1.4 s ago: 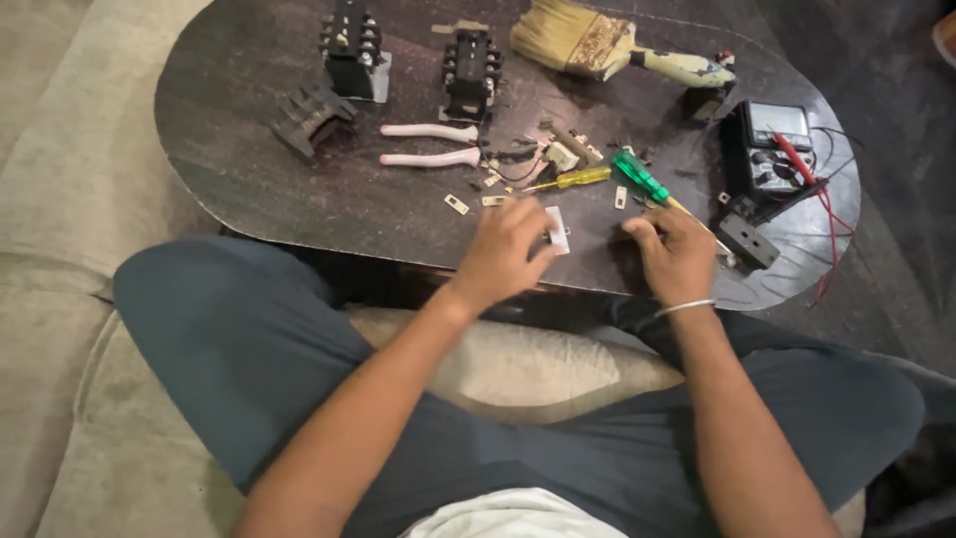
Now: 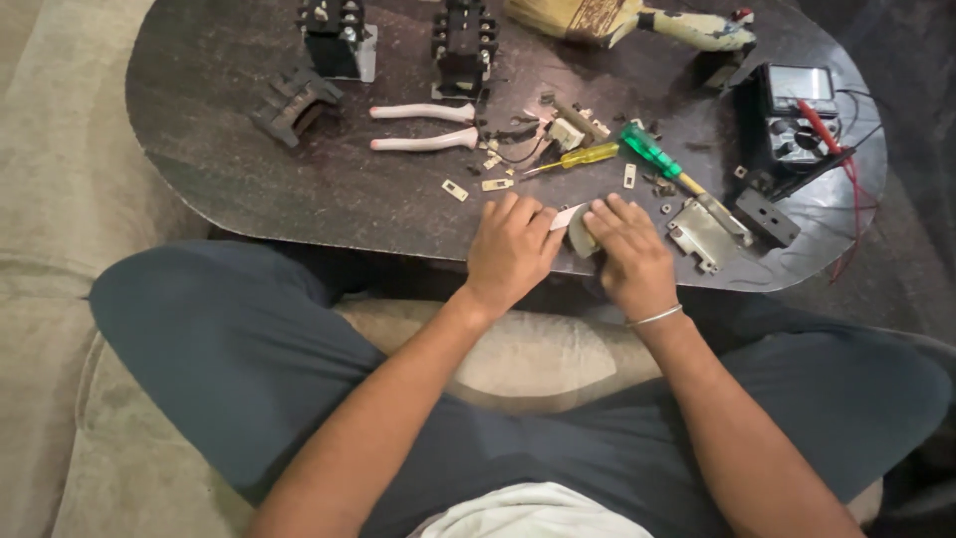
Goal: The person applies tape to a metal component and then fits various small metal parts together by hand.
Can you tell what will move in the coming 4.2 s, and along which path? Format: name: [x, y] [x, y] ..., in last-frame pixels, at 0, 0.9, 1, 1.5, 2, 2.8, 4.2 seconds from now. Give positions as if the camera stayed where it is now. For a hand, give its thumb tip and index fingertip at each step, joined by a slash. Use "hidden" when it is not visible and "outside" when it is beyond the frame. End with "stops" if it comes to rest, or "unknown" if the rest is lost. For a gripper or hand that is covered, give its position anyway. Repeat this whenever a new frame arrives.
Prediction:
right hand: [614, 242]/[587, 214] [600, 256]/[578, 229] [606, 254]/[577, 228] [602, 261]/[577, 233] [599, 252]/[575, 227] [616, 229]/[597, 205] [610, 233]/[593, 211]

